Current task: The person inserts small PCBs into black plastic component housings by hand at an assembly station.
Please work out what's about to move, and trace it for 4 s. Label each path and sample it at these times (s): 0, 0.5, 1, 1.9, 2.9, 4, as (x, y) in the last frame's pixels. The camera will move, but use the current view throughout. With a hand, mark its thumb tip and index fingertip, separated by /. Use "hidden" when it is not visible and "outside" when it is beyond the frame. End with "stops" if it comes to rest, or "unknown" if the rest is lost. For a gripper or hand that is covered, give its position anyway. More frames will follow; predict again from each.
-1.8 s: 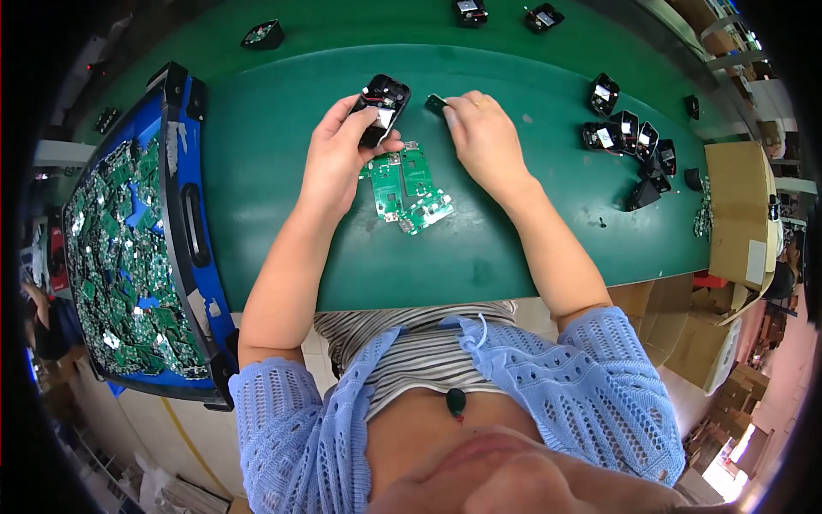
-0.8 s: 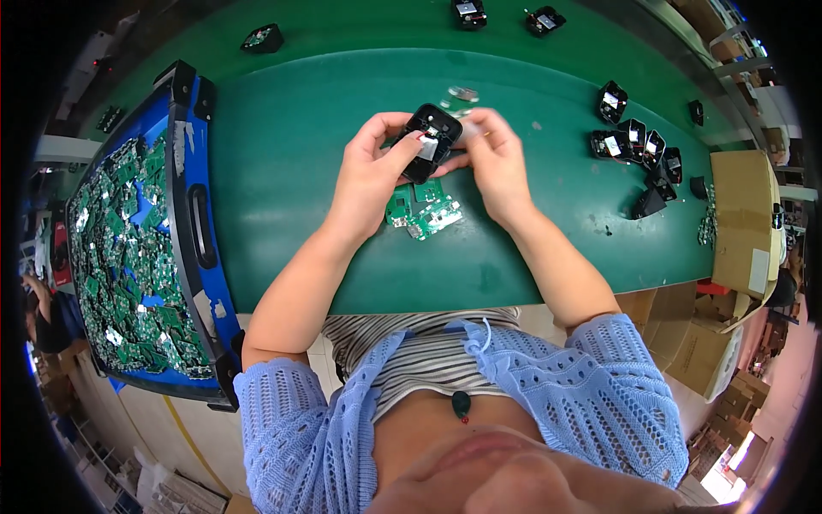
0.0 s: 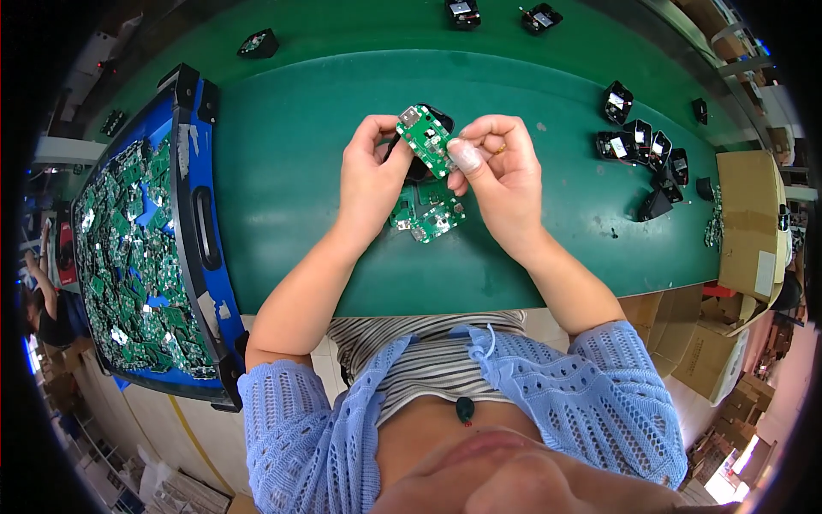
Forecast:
left hand: (413, 131)/(409, 123) (428, 135)/(425, 122) (425, 148)/(447, 132) (434, 145)/(432, 135) (430, 149)/(426, 112) (425, 147)/(424, 110)
right hand: (456, 145)/(471, 128) (454, 139)/(461, 119) (461, 144)/(466, 136) (451, 147)/(455, 139) (452, 154)/(456, 144) (437, 167)/(455, 115)

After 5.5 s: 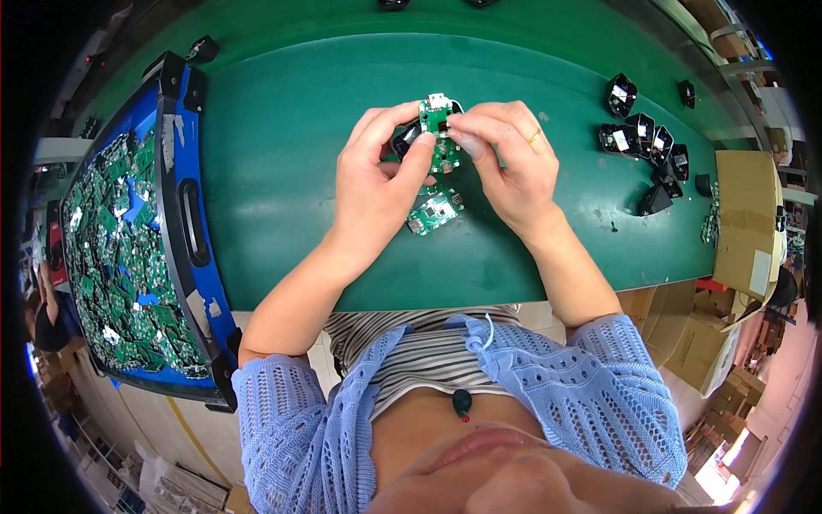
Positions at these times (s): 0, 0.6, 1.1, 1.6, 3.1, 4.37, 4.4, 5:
black plastic housing: (419, 134) (413, 131) (420, 132) (420, 130) (426, 114) (427, 133) (432, 131) (445, 130)
small green circuit board: (439, 132) (433, 126) (438, 126) (436, 125) (435, 113) (436, 134) (444, 128) (440, 128)
left hand: (432, 136)/(430, 108) (423, 134)/(417, 102) (427, 140)/(427, 101) (425, 138)/(425, 101) (413, 117)/(410, 82) (422, 133)/(420, 119) (424, 134)/(422, 122) (441, 136)/(428, 114)

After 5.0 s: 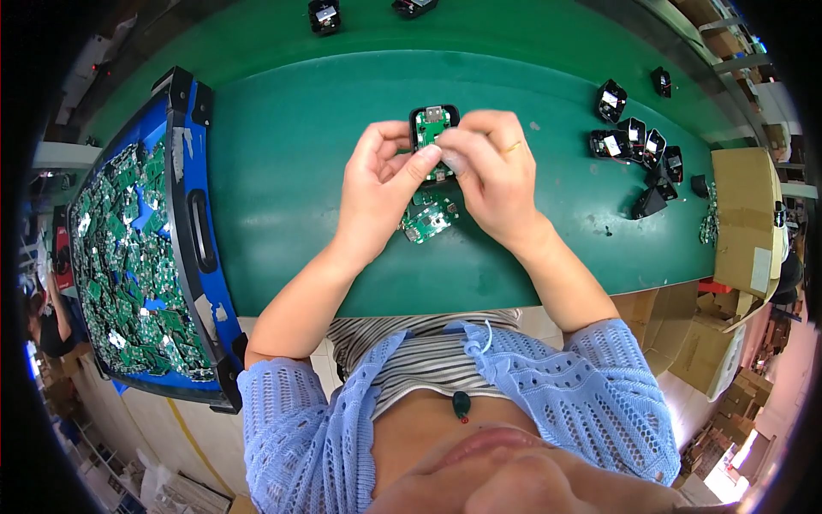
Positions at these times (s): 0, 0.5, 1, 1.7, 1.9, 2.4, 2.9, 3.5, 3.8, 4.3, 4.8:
black plastic housing: (434, 143) (425, 144) (431, 144) (526, 41) stops
black plastic housing: (324, 15) (324, 15) (324, 15) (324, 15) (260, 28) (280, 129) (309, 168) (375, 143) (384, 146) (418, 146) (408, 154)
small green circuit board: (422, 180) (422, 180) (422, 180) (422, 180) (422, 180) (422, 180) (426, 178) (439, 124) (438, 119) (425, 138) (427, 151)
left hand: (433, 148)/(422, 128) (423, 147)/(412, 111) (432, 147)/(419, 109) (361, 105)/(340, 80) (336, 94)/(318, 69) (340, 81)/(340, 74) (351, 90)/(351, 82) (388, 113)/(383, 109) (395, 118)/(387, 110) (416, 127)/(412, 117) (421, 143)/(423, 113)
right hand: (452, 151)/(447, 136) (431, 158)/(428, 119) (440, 144)/(436, 120) (319, 2)/outside (314, 19)/(323, 12) (384, 100)/(385, 80) (420, 204)/(432, 158) (475, 144)/(484, 122) (473, 142)/(483, 119) (453, 154)/(464, 131) (456, 150)/(459, 141)

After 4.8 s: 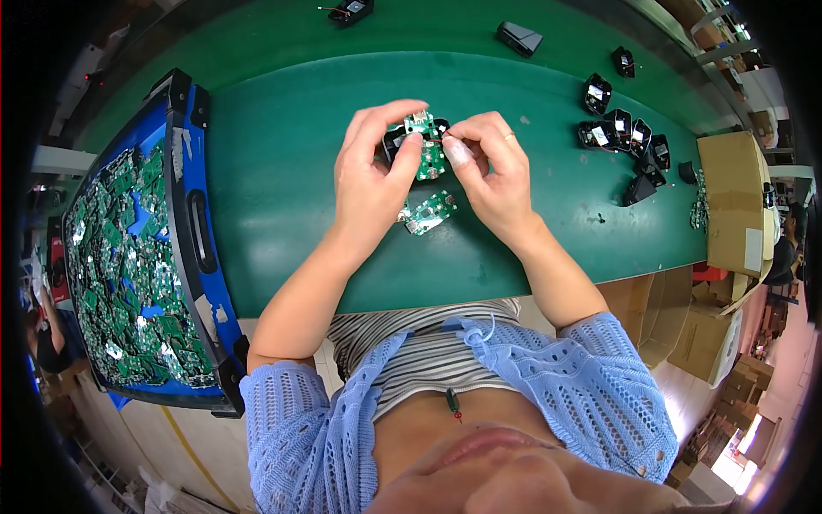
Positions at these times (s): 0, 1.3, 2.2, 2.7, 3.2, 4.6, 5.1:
black plastic housing: (411, 141) (416, 143) (418, 143) (438, 155) (417, 137) (445, 146) (447, 144)
small green circuit board: (425, 144) (433, 143) (435, 139) (452, 145) (437, 122) (449, 146) (449, 143)
left hand: (418, 138)/(419, 109) (425, 145)/(421, 117) (425, 145)/(421, 115) (439, 159)/(439, 127) (418, 138)/(411, 107) (437, 150)/(428, 136) (436, 156)/(424, 128)
right hand: (452, 144)/(454, 135) (452, 161)/(458, 150) (442, 170)/(452, 141) (454, 134)/(446, 131) (461, 140)/(460, 121) (461, 155)/(465, 148) (456, 158)/(460, 145)

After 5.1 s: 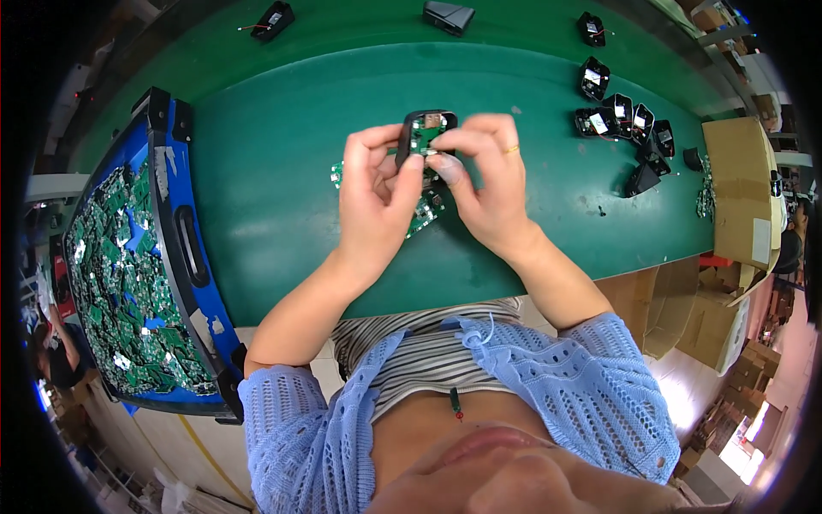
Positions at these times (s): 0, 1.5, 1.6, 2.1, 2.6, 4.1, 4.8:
black plastic housing: (426, 145) hidden hidden (308, 36) stops
black plastic housing: (272, 21) (263, 32) (258, 34) (367, 117) (356, 110) (409, 144) (403, 143)
small green circuit board: (428, 144) hidden hidden (305, 33) stops
small green circuit board: (425, 213) (425, 213) (425, 213) (425, 213) (419, 208) (424, 130) (425, 150)
left hand: (418, 156)/(404, 127) (327, 99)/(296, 78) (319, 97)/(282, 80) (364, 104)/(348, 77) (352, 108)/(353, 94) (406, 136)/(396, 110) (427, 161)/(432, 144)
right hand: (441, 156)/(443, 143) (275, 31)/(249, 8) (268, 44)/(249, 5) (395, 98)/(399, 41) (440, 206)/(431, 177) (456, 139)/(463, 124) (450, 160)/(449, 149)

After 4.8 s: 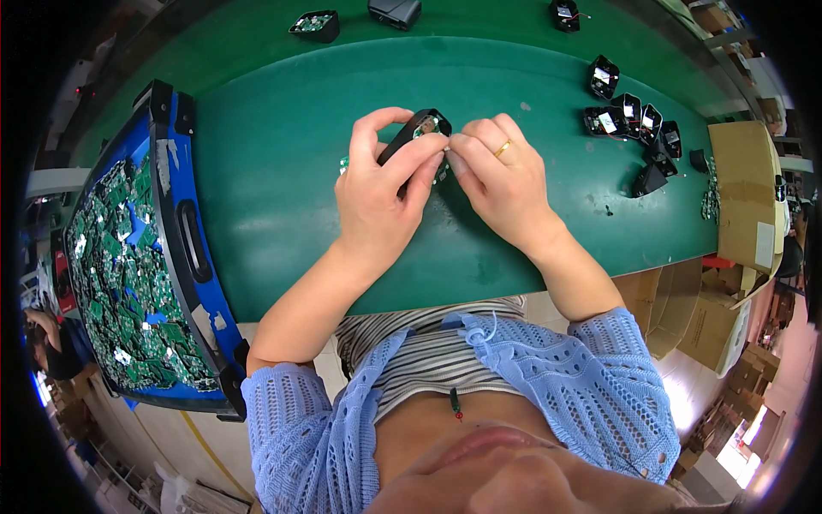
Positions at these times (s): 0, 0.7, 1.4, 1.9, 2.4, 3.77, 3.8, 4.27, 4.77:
black plastic housing: (414, 137) (423, 140) (422, 146) (419, 151) (421, 154) (423, 143) stops
small green circuit board: (434, 145) (435, 154) (430, 146) (431, 151) (436, 159) (432, 129) (435, 131) (416, 168) (432, 161)
left hand: (436, 156)/(442, 140) (429, 154)/(433, 140) (427, 159)/(420, 111) (426, 163)/(422, 116) (429, 165)/(429, 124) (425, 145)/(407, 94) (423, 144)/(406, 92) (415, 139)/(423, 121) (416, 140)/(423, 118)
right hand: (459, 156)/(459, 145) (456, 151)/(460, 144) (454, 161)/(461, 150) (461, 167)/(455, 150) (457, 167)/(457, 153) (457, 131)/(462, 109) (460, 130)/(466, 107) (444, 179)/(452, 156) (448, 174)/(447, 162)

